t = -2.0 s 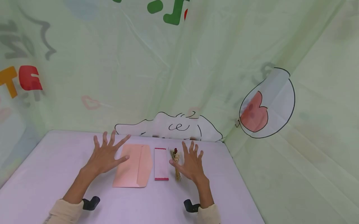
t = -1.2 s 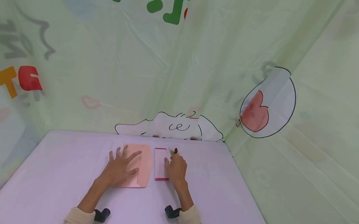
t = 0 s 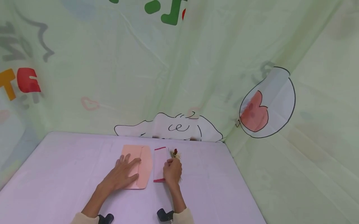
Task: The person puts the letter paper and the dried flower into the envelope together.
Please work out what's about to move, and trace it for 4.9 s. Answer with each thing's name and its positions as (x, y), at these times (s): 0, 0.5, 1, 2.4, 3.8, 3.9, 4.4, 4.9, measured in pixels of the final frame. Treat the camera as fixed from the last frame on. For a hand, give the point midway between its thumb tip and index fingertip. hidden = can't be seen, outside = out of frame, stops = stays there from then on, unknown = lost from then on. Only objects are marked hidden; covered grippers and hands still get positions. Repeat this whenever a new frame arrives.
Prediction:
white letter paper with red edges: (160, 164) (157, 161) (146, 164) (142, 165) (141, 164) (141, 164) (140, 164) (138, 167)
right hand: (176, 161) (172, 159) (162, 161) (156, 161) (154, 161) (153, 161) (151, 162) (149, 162)

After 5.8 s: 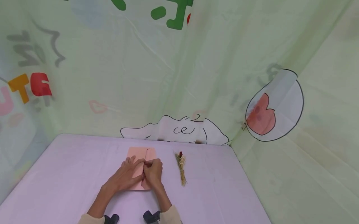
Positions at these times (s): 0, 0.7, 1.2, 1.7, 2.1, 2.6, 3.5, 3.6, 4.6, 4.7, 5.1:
small dried flower bunch: (181, 167) (181, 167) (183, 164) (182, 165) (182, 165) (182, 165) (174, 161) (173, 161) (164, 163) (163, 163) (158, 163)
right hand: (153, 164) (179, 158) (193, 162) (191, 164) (191, 163) (192, 163) (183, 158) (182, 158) (173, 158) (173, 158) (168, 158)

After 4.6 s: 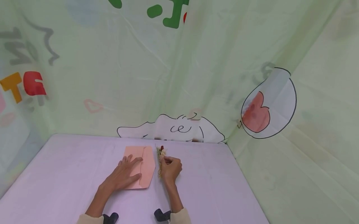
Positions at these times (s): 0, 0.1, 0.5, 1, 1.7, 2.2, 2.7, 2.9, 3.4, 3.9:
small dried flower bunch: (161, 161) (161, 161) (155, 162) (152, 162) (149, 163) (146, 164) (144, 164) (143, 164) (141, 164) hidden
right hand: (170, 156) (170, 156) (165, 157) (162, 157) (158, 159) (156, 160) (153, 161) (152, 162) stops

